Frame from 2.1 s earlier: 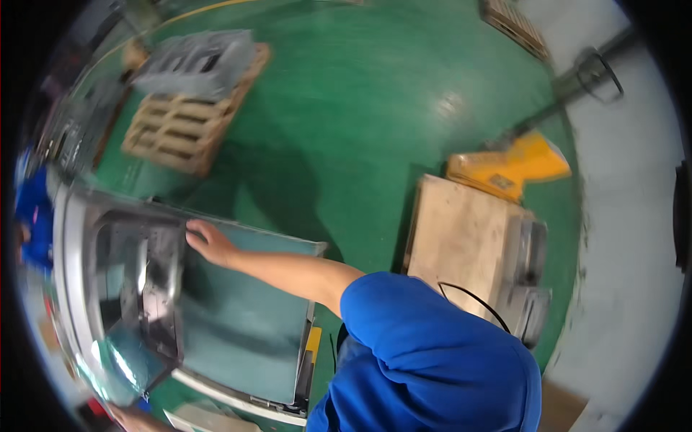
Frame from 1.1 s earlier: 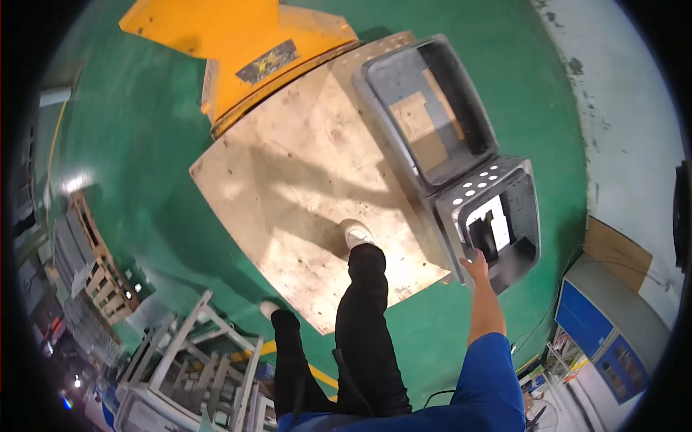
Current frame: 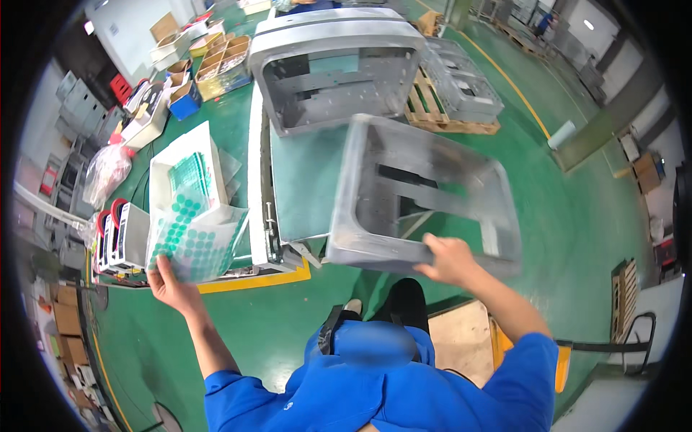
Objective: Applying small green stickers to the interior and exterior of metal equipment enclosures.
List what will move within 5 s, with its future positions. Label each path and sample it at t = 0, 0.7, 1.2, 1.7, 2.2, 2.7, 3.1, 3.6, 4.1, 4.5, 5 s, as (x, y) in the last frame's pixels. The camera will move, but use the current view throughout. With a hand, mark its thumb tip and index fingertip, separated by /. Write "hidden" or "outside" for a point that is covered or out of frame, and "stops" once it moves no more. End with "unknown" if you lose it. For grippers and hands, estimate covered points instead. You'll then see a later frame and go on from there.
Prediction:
grey metal enclosure: (424, 197) (350, 167) stops
handful of green dot sticker sheets: (195, 238) (349, 153) (361, 174) (360, 180) (257, 207) (176, 242) (170, 219) (161, 195) (165, 208) (162, 217) (168, 230)
thick stack of green sticker sheets: (190, 178) (190, 178) (190, 178) (190, 178) (190, 178) (197, 205) (199, 195) (168, 194) (174, 205) (169, 218) (176, 232)
loose green dot sticker sheet: hidden hidden hidden hidden hidden hidden hidden (177, 170) (200, 190) (171, 202) (172, 207)
left hand: (162, 259)/(165, 258) (339, 158)/(335, 159) (351, 169)/(346, 174) (348, 167)/(341, 177) (235, 213)/(233, 214) (169, 247)/(166, 247) (168, 218)/(167, 217) (159, 202)/(157, 194) (161, 215)/(164, 207) (157, 225)/(161, 216) (156, 244)/(163, 231)
right hand: (419, 270)/(429, 246) (374, 137)/(370, 123) (363, 157)/(361, 155) (359, 157)/(357, 155) (250, 146)/(248, 147) (198, 194)/(203, 174) (202, 174)/(215, 162) (187, 181)/(179, 177) (202, 171)/(210, 164) (180, 196)/(177, 195) (180, 210)/(178, 209)

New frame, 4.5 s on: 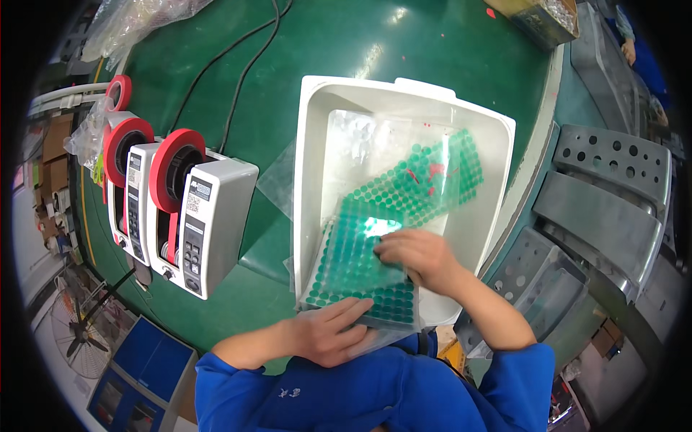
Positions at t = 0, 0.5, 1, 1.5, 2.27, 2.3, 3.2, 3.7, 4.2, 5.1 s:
handful of green dot sticker sheets: (373, 335) (369, 341) (367, 348) (363, 351) (361, 320) (361, 317) (356, 305) (362, 298) (370, 292) (354, 275)
thick stack of green sticker sheets: (357, 286) (349, 288) (350, 293) (354, 285) (336, 255) (338, 253) (345, 246) (348, 239) (346, 235) (350, 208)
loose green dot sticker sheet: (365, 246) (373, 268) (372, 279) (431, 216) (404, 187) stops
clear backing sheet with red scraps: (430, 175) (430, 175) (430, 175) (430, 175) (415, 191) (415, 190) (441, 172) (516, 158) (540, 63) hidden
left hand: (356, 340)/(370, 330) (341, 357)/(360, 343) (340, 358)/(356, 345) (341, 358)/(357, 345) (362, 316)/(367, 314) (360, 313)/(366, 311) (363, 296)/(367, 293) (362, 293)/(365, 289) (363, 277)/(367, 272) (335, 252)/(339, 245)
right hand: (398, 255)/(394, 251) (399, 307)/(396, 302) (416, 312)/(411, 311) (456, 252)/(455, 242) (405, 232)/(411, 221) (407, 231)/(416, 221) (474, 190)/(463, 170) (551, 202)/(544, 175) (602, 108)/(594, 93) (532, 130)/(505, 111)

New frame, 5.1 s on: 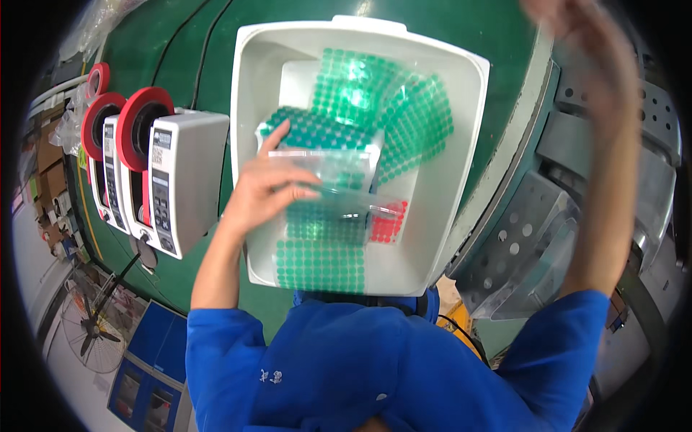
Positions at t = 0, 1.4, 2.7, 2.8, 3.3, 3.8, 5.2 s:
handful of green dot sticker sheets: (330, 216) (290, 303) (306, 263) (307, 263) (333, 269) (328, 273) (373, 279)
thick stack of green sticker sheets: (319, 140) (322, 134) (310, 115) (297, 108) (276, 87) (283, 113) (338, 148)
white plastic bin: (355, 157) (355, 157) (355, 157) (355, 157) (355, 157) (355, 157) (320, 139)
left hand: (307, 191)/(310, 183) (275, 297)/(272, 290) (282, 269)/(277, 263) (286, 269)/(281, 263) (315, 274)/(323, 272) (328, 277)/(331, 272) (362, 282)/(364, 280)
right hand: (512, 28)/(480, 18) (361, 176)/(356, 167) (310, 165)/(321, 142) (291, 167)/(304, 140) (251, 188)/(267, 134) (263, 176)/(282, 133) (372, 189)/(383, 175)

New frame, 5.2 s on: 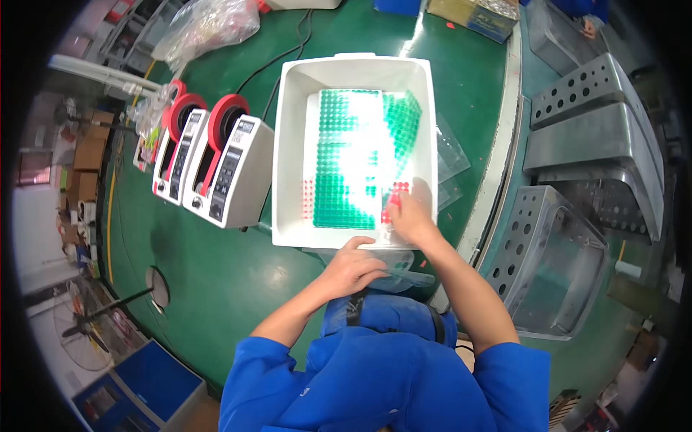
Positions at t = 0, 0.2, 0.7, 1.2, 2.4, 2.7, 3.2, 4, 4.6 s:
handful of green dot sticker sheets: (391, 270) (424, 286) (472, 342) (537, 361) (547, 319) (551, 318) (553, 318) (552, 318) (556, 324)
partly used green sticker sheet: hidden hidden hidden hidden (543, 330) (548, 328) (550, 328) (548, 328) (551, 311)
white plastic bin: (355, 153) (376, 167) (389, 176) stops
left hand: (382, 275)/(383, 270) (410, 288)/(414, 282) (473, 337)/(464, 333) (535, 352)/(533, 349) (541, 312)/(536, 316) (546, 313)/(541, 315) (546, 313)/(542, 315) (546, 312)/(541, 314) (548, 319)/(549, 317)
right hand: (391, 204)/(400, 198) (427, 216)/(435, 202) (488, 346)/(493, 327) (549, 354)/(550, 347) (546, 249)/(545, 248) (545, 249)/(544, 247) (546, 248)/(545, 247) (544, 250)/(549, 246) (576, 297)/(571, 286)

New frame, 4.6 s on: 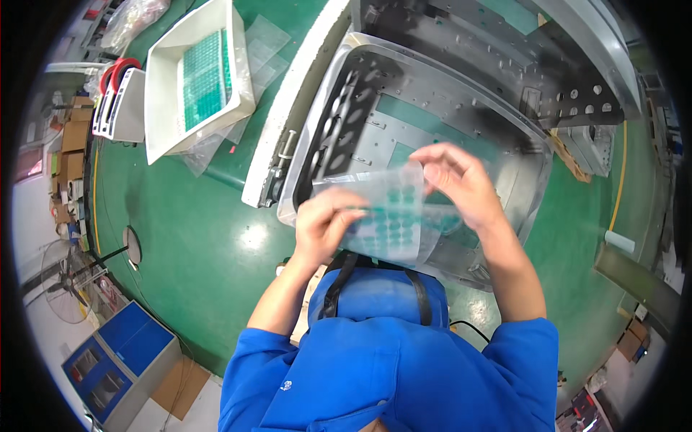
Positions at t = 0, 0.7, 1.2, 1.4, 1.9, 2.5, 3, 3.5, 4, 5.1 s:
handful of green dot sticker sheets: (384, 225) (223, 186) (186, 160) (191, 155) (204, 150) (348, 208) (406, 240) (400, 225) (407, 237) (409, 235)
partly used green sticker sheet: (384, 205) (300, 36) outside outside outside outside outside hidden hidden hidden
left hand: (360, 210)/(361, 206) (170, 169)/(178, 162) (158, 163)/(166, 164) (165, 157)/(173, 160) (175, 153)/(180, 153) (316, 185)/(314, 198) (393, 229)/(395, 228) (392, 218)/(386, 221) (384, 225)/(374, 234) (385, 222)/(379, 226)
right hand: (422, 174)/(416, 158) (331, 10)/(324, 8) outside outside outside (375, 217)/(368, 185) (413, 226)/(408, 221) (416, 212)/(417, 208) (441, 168)/(441, 167) (440, 166)/(440, 166)

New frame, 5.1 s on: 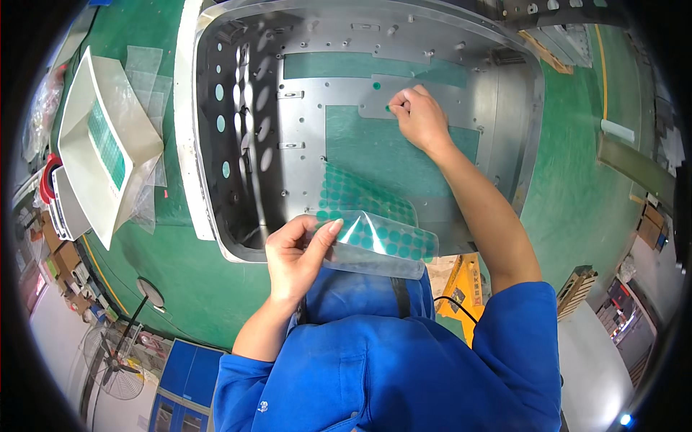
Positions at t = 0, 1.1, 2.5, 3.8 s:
handful of green dot sticker sheets: (373, 229) (309, 346) (332, 304) hidden
left hand: (337, 225)/(333, 231) (269, 350)/(270, 346) (304, 281)/(304, 279) unknown
right hand: (395, 109)/(395, 109) (313, 334)/(297, 321) (325, 146)/(321, 146) (317, 148)/(318, 145)

